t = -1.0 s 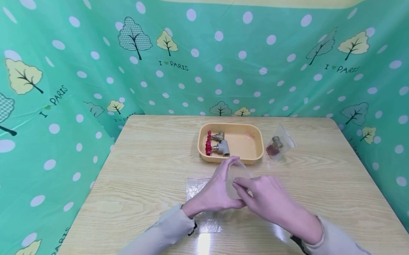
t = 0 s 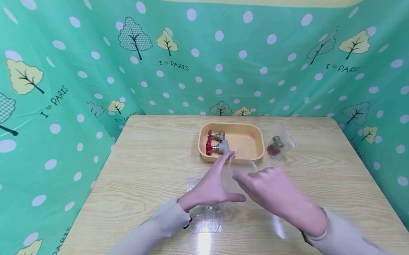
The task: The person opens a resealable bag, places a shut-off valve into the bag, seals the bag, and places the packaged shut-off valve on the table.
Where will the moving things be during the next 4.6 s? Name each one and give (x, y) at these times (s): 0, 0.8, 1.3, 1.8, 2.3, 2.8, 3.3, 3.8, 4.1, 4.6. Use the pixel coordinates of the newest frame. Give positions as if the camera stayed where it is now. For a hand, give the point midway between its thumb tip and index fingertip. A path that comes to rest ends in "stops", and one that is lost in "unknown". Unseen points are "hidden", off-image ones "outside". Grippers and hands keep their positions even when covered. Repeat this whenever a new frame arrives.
left hand: (238, 175) (240, 177) (237, 178) (236, 177) (234, 180) (234, 180) (236, 183) stops
right hand: (236, 183) (238, 194) (238, 193) (235, 186) (250, 142) (240, 136) (231, 139) (225, 144) (223, 148) (225, 150)

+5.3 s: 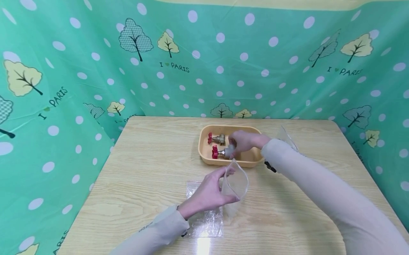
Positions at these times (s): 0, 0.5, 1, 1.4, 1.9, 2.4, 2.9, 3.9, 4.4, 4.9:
grey shut-off valve with red handwheel: (225, 152) (225, 151) (222, 149) (224, 148) (227, 145) (232, 139) (238, 134) (246, 153) (249, 158) (248, 161)
left hand: (235, 187) (235, 183) (236, 181) (236, 181) (236, 180) (236, 180) (236, 180) (237, 179) stops
right hand: (230, 154) (230, 152) (225, 151) (225, 148) (226, 146) (232, 137) (237, 132) (247, 149) (250, 154) (251, 159)

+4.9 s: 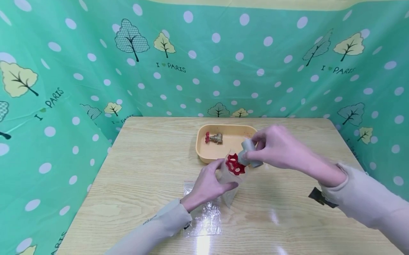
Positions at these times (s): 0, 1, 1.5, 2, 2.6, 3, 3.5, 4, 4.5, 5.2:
grey shut-off valve with red handwheel: (243, 158) (241, 164) (239, 167) (238, 168) (236, 169) (234, 170) (232, 171) stops
right hand: (247, 157) (243, 163) (237, 167) (236, 169) (236, 170) (235, 171) (237, 169) (234, 172) (238, 167) (237, 169)

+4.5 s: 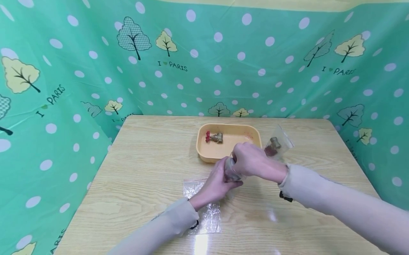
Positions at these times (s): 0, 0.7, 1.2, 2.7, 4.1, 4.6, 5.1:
clear resealable plastic bag: (233, 177) (233, 177) (232, 178) (231, 176) (240, 180) (241, 183) (240, 184)
grey shut-off valve with red handwheel: (232, 171) (232, 173) (230, 175) (230, 179) (237, 185) stops
left hand: (236, 171) (238, 170) (233, 174) (224, 155) (224, 169) (225, 172) (223, 174)
right hand: (239, 167) (238, 169) (235, 171) (241, 183) (258, 175) stops

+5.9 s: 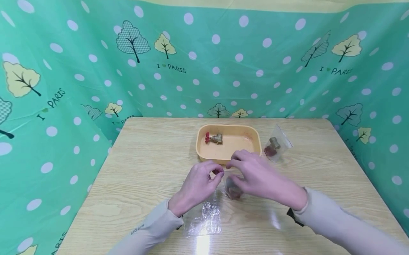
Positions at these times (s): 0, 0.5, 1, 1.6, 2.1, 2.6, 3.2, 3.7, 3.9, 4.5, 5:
right hand: (228, 174) (226, 176) (226, 176) (229, 176) (233, 177) (235, 176) (236, 176) (238, 176) (237, 176) (236, 176) (240, 177)

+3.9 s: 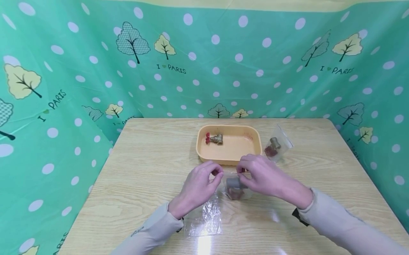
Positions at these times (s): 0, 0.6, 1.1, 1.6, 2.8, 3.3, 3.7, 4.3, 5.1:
left hand: (220, 176) (226, 176) (226, 177) (226, 176) (225, 176) (224, 176) (227, 177) (234, 176) (230, 176)
right hand: (237, 176) (236, 177) (240, 177) (243, 177) (249, 178) (251, 178) (249, 178) (242, 176) (239, 177)

